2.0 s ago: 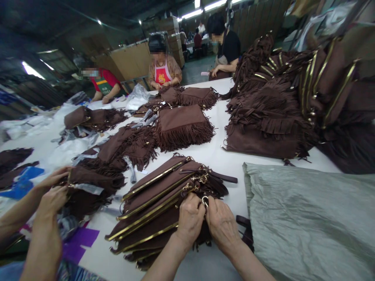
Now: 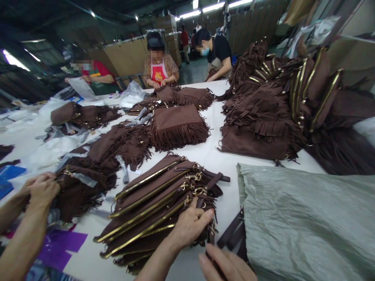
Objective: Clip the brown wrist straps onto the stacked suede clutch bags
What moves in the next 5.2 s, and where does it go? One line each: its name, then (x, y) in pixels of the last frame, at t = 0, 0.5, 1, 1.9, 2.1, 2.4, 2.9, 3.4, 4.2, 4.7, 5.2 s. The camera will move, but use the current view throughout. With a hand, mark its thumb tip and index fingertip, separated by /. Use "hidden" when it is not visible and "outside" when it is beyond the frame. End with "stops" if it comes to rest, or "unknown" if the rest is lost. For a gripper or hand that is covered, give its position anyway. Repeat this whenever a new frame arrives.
brown wrist strap with gold clasp: (211, 248) (221, 252) (183, 252) (207, 226) (208, 227) (207, 227) (212, 212) (237, 221) (250, 203) (217, 177) (217, 177)
left hand: (212, 212)/(208, 228) (216, 223)/(210, 226) (209, 219)/(206, 229) (207, 213)/(202, 225) (205, 213)/(203, 226) (206, 213)/(205, 226) (201, 212)/(204, 205) (200, 206)/(203, 205) (197, 237)/(205, 220) (199, 240)/(199, 207) (195, 233)/(200, 212)

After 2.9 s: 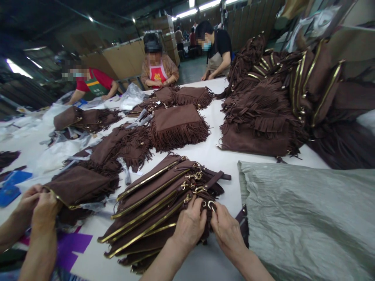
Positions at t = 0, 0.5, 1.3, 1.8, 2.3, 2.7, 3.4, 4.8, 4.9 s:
brown wrist strap with gold clasp: (213, 211) (238, 220) (251, 201) (218, 176) stops
left hand: (202, 211)/(205, 203) (201, 205)/(205, 204) (198, 236)/(206, 219) (201, 239)/(200, 206) (197, 232)/(201, 211) (193, 228)/(201, 212) (205, 227)/(209, 224) stops
right hand: (216, 212)/(211, 207) (210, 202)/(207, 201) (211, 197)/(209, 200) (216, 189)/(211, 186) (216, 235)/(213, 235) (213, 226)/(206, 214) (219, 231)/(209, 219) (239, 208)/(242, 213) (239, 209)/(242, 212)

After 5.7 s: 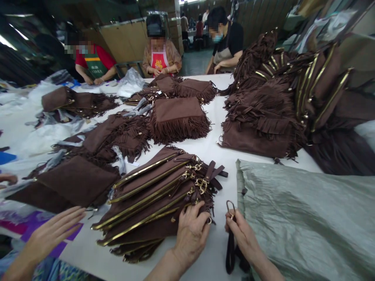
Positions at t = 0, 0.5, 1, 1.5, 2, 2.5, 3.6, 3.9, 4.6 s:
brown wrist strap with gold clasp: (231, 248) (232, 261) (215, 225) (212, 220) (213, 219) (221, 220) (219, 187) stops
left hand: (204, 222)/(210, 218) (207, 221)/(208, 221) (205, 215)/(207, 221) (206, 220)/(207, 220) (206, 221)/(208, 216) (201, 226)/(205, 216) (197, 211)/(201, 204) (196, 210)/(203, 206) (194, 215)/(207, 212)
right hand: (228, 215)/(226, 220) (215, 226)/(217, 238) (213, 227)/(210, 214) (213, 224)/(209, 220) (213, 221)/(209, 213) (215, 219)/(212, 218) (219, 200)/(214, 200) (224, 202)/(223, 197) (241, 216)/(249, 222)

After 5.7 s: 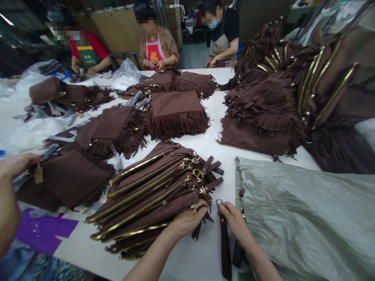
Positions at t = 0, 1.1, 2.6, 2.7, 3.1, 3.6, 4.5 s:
brown wrist strap with gold clasp: (226, 246) (214, 217) (208, 206) (208, 208) (244, 243) (218, 179) (226, 200)
brown wrist strap with gold clasp: hidden hidden hidden hidden hidden (241, 233) (246, 253)
right hand: (219, 204)/(220, 213) (214, 217)/(209, 215) (206, 208)/(203, 198) (208, 210)/(204, 201) (211, 197)/(207, 195) (218, 184)/(216, 182) (241, 222)/(240, 221)

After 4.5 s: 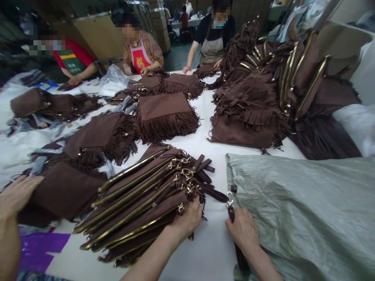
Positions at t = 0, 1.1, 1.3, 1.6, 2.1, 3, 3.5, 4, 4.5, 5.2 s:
brown wrist strap with gold clasp: (238, 246) (214, 222) (212, 213) (209, 212) (205, 213) (201, 202) (199, 199) (208, 203) (202, 175) (216, 178)
left hand: (195, 210)/(200, 205) (195, 209)/(204, 199) (196, 208)/(203, 199) (197, 206)/(204, 200) (198, 205)/(202, 203) (191, 207)/(198, 203) (193, 204)/(198, 196) (195, 210)/(197, 192) (194, 218)/(196, 202) (198, 208)/(199, 197)
right hand: (234, 216)/(233, 216) (211, 213)/(208, 219) (213, 216)/(208, 205) (211, 218)/(208, 203) (204, 215)/(200, 205) (204, 205)/(201, 199) (201, 200)/(198, 192) (205, 202)/(200, 195) (199, 177)/(198, 175) (266, 226)/(262, 217)

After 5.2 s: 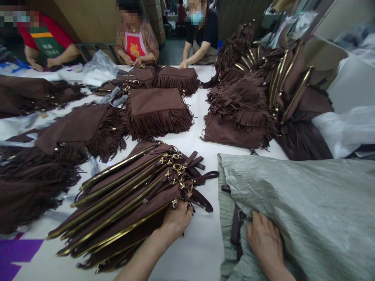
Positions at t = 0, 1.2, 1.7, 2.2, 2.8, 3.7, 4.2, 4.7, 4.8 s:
stack of brown suede clutch bags: (132, 205) (130, 204) (131, 204) (132, 204) (135, 202) (137, 200) (139, 201) (134, 197) (132, 196)
brown wrist strap with gold clasp: (236, 225) (213, 211) (198, 219) (196, 214) (196, 208) (218, 226) (226, 235) (199, 195) (199, 193)
left hand: (190, 207)/(190, 196) (189, 208)/(192, 202) (192, 207)/(193, 214) (187, 208)/(190, 204) (186, 207)/(187, 195) (186, 206)/(187, 194) (173, 248)/(188, 235) unknown
right hand: (253, 222)/(249, 214) (210, 208)/(210, 214) (195, 215)/(190, 216) (198, 216)/(192, 210) (199, 210)/(194, 204) (192, 207)/(189, 198) (192, 195)/(189, 193) (195, 178)/(192, 178) (204, 189)/(201, 190)

